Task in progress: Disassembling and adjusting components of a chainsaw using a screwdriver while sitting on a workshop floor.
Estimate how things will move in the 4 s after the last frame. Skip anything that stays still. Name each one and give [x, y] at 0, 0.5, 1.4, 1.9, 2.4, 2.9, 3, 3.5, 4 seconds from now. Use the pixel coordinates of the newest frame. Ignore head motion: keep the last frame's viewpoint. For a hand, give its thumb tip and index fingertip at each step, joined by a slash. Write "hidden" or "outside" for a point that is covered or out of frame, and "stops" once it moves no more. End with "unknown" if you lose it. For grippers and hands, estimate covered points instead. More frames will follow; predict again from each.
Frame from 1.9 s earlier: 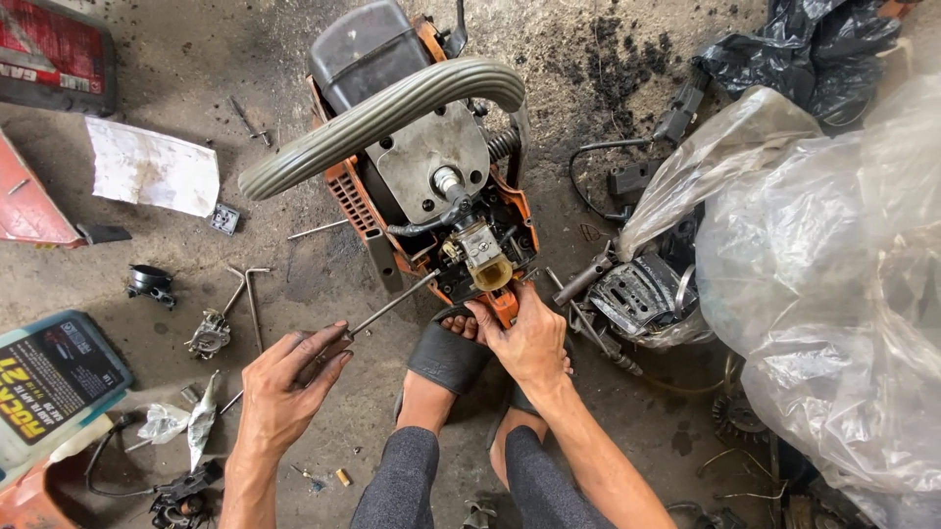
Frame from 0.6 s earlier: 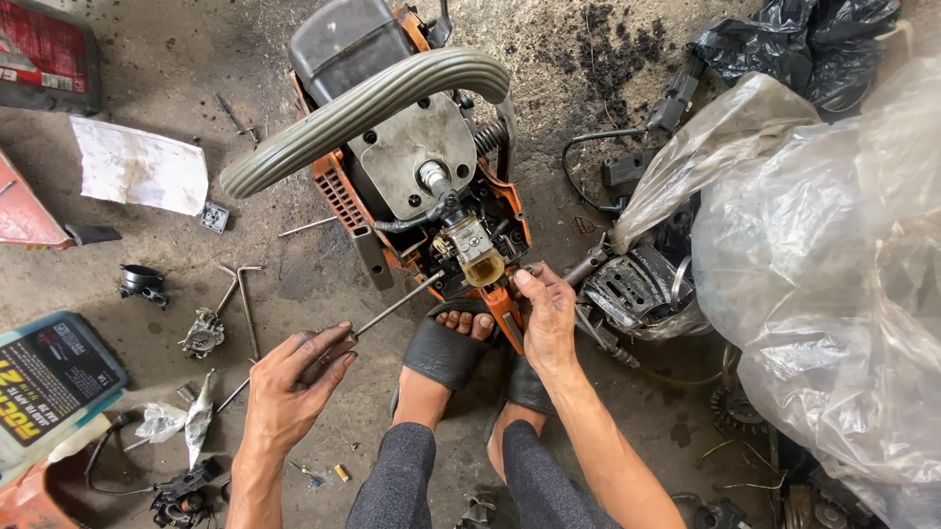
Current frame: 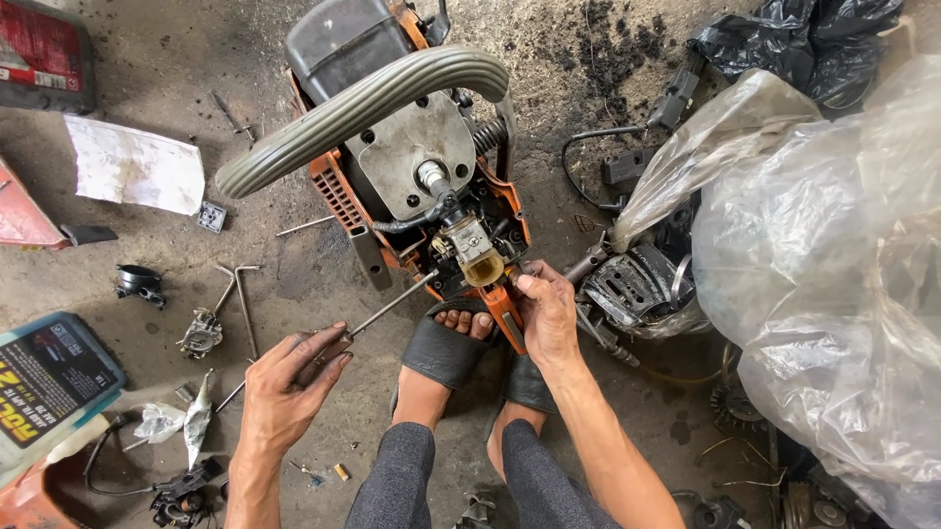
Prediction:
orange and grey chainsaw: [409, 156] [409, 156] [409, 156] [401, 150] [398, 150] [390, 166] [392, 170] [394, 169] [390, 176]
brown-handled screwdriver: [350, 335] [348, 335] [343, 337] [339, 339] [343, 340] [333, 355] [327, 363] [329, 346] [333, 345]
left hand: [349, 361]/[342, 326] [346, 363]/[340, 327] [342, 367]/[334, 327] [344, 366]/[335, 328] [346, 363]/[340, 326] [339, 365]/[333, 347] [336, 369]/[329, 354] [349, 340]/[327, 338] [365, 349]/[344, 350]
right hand: [520, 280]/[523, 281] [521, 281]/[526, 283] [515, 275]/[514, 277] [475, 295]/[487, 284] [475, 293]/[490, 286] [469, 300]/[479, 292] [470, 306]/[480, 295] [471, 307]/[480, 288] [470, 312]/[480, 300]

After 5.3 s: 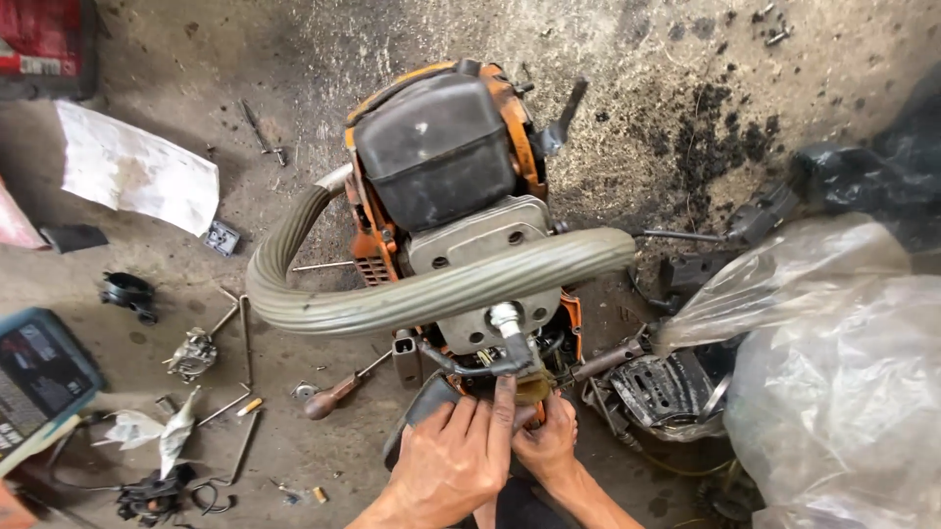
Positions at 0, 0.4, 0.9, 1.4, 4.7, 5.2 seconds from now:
orange and grey chainsaw: [470, 257] [477, 255] [469, 257] [469, 256] [438, 241] [383, 284]
left hand: [504, 413]/[506, 375] [508, 401]/[496, 382] [534, 386]/[508, 389] [489, 406]/[496, 378] [541, 387]/[507, 350] [507, 411]/[475, 374]
right hand: [531, 413]/[531, 411] [526, 403]/[524, 397] [523, 441]/[523, 463] [498, 480]/[504, 484] unknown

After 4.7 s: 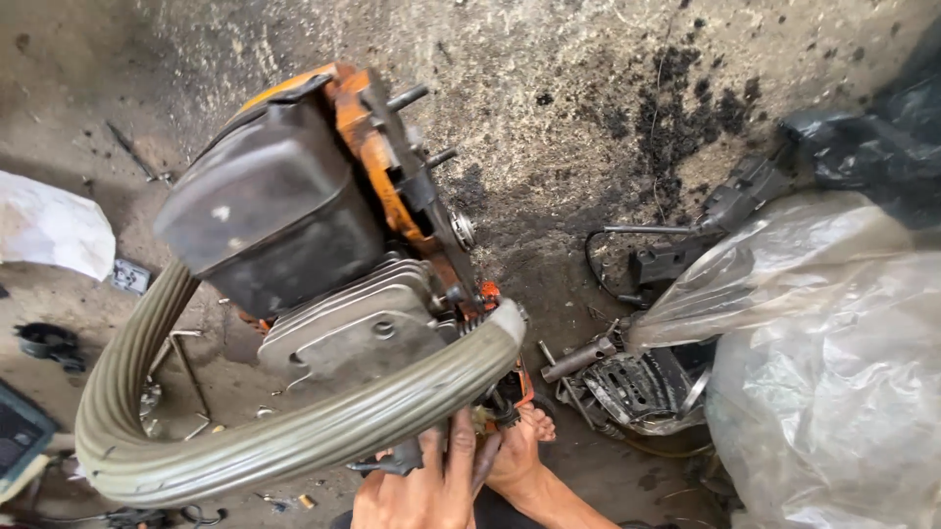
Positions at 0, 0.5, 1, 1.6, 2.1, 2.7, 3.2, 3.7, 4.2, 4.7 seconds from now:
orange and grey chainsaw: [346, 309] [309, 330] [299, 320] [318, 318] [339, 264] [358, 262] [389, 264] [390, 261] [385, 256] [375, 261]
left hand: [501, 433]/[461, 395] [472, 449]/[432, 416] [473, 446]/[429, 403] [476, 453]/[414, 409] [491, 459]/[435, 406] [401, 514]/[351, 490] [364, 499]/[341, 467] [356, 492]/[336, 458] [352, 485]/[332, 449] [354, 482]/[336, 450]

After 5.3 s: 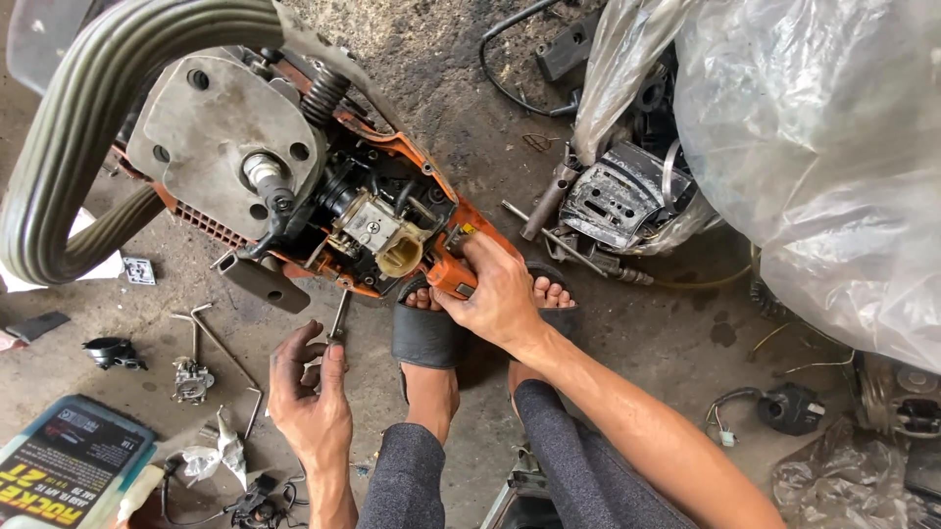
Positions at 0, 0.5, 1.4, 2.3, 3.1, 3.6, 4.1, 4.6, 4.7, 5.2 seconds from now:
orange and grey chainsaw: [265, 159] [259, 159] [258, 159] [301, 175] [277, 167] [268, 162] [252, 163] [283, 158] [295, 150] [315, 136]
left hand: [337, 346]/[315, 326] [346, 342]/[324, 322] [353, 342]/[334, 324] [313, 323]/[293, 303] [327, 317]/[319, 314] [366, 319]/[340, 299] [295, 321]/[217, 321] [285, 294]/[190, 275] [282, 299]/[179, 278] [218, 384]/[210, 330]
right hand: [433, 283]/[455, 263] [428, 288]/[465, 275] [429, 286]/[458, 273] [470, 243]/[487, 246] [462, 247]/[461, 239] [437, 298]/[458, 236] [425, 287]/[459, 273] [432, 292]/[454, 266] [430, 287]/[459, 266] [418, 285]/[430, 271]

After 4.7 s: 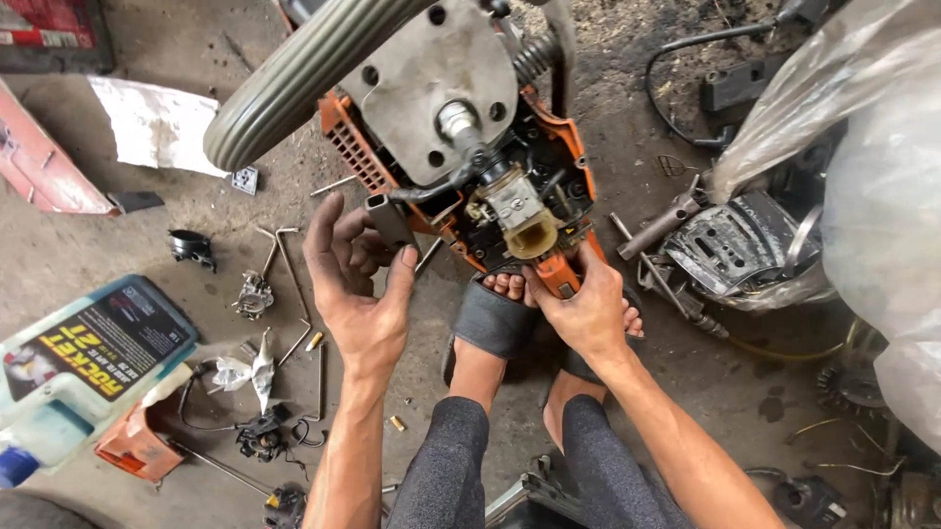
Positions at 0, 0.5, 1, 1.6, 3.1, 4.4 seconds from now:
orange and grey chainsaw: [441, 106] [470, 98] [471, 104] [453, 118] stops
brown-handled screwdriver: [419, 264] [419, 264] [392, 305] [365, 317] [374, 294] [371, 292]
left hand: [407, 246]/[330, 197] [347, 308]/[347, 255] [400, 333]/[372, 314] [361, 345]/[351, 310] [285, 331]/[315, 312] [294, 345]/[297, 307]
right hand: [523, 276]/[557, 264] [519, 271]/[532, 261] [522, 282]/[535, 259] [413, 298]/[398, 265] [413, 261]/[393, 250] [393, 268]/[386, 266]

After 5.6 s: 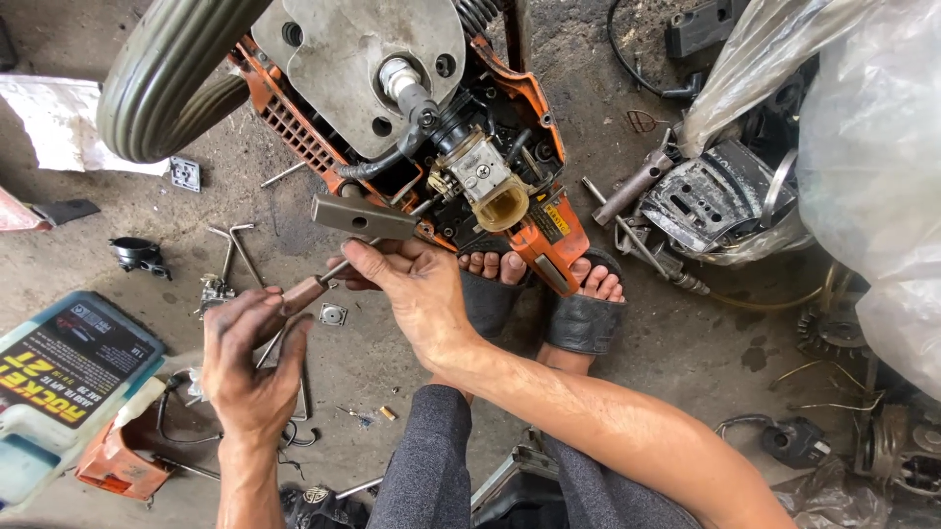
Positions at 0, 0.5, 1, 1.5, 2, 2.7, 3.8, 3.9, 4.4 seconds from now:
brown-handled screwdriver: [321, 282] [323, 283] [329, 291] [327, 284] [319, 273] [330, 282] [332, 278] [336, 287] [341, 285]
left hand: [301, 323]/[272, 303] [307, 318]/[285, 299] [306, 333]/[289, 308] [270, 321]/[290, 307] [223, 303]/[275, 286] [296, 319]/[294, 298] [306, 319]/[302, 292] [313, 336]/[313, 297] [312, 318]/[326, 295]
right hand: [349, 251]/[344, 243] [341, 257]/[341, 249] [351, 259]/[330, 250] [356, 252]/[327, 230] [350, 251]/[340, 239] [365, 252]/[347, 245] [372, 241]/[352, 239] [373, 240]/[354, 238] [384, 239]/[364, 236]

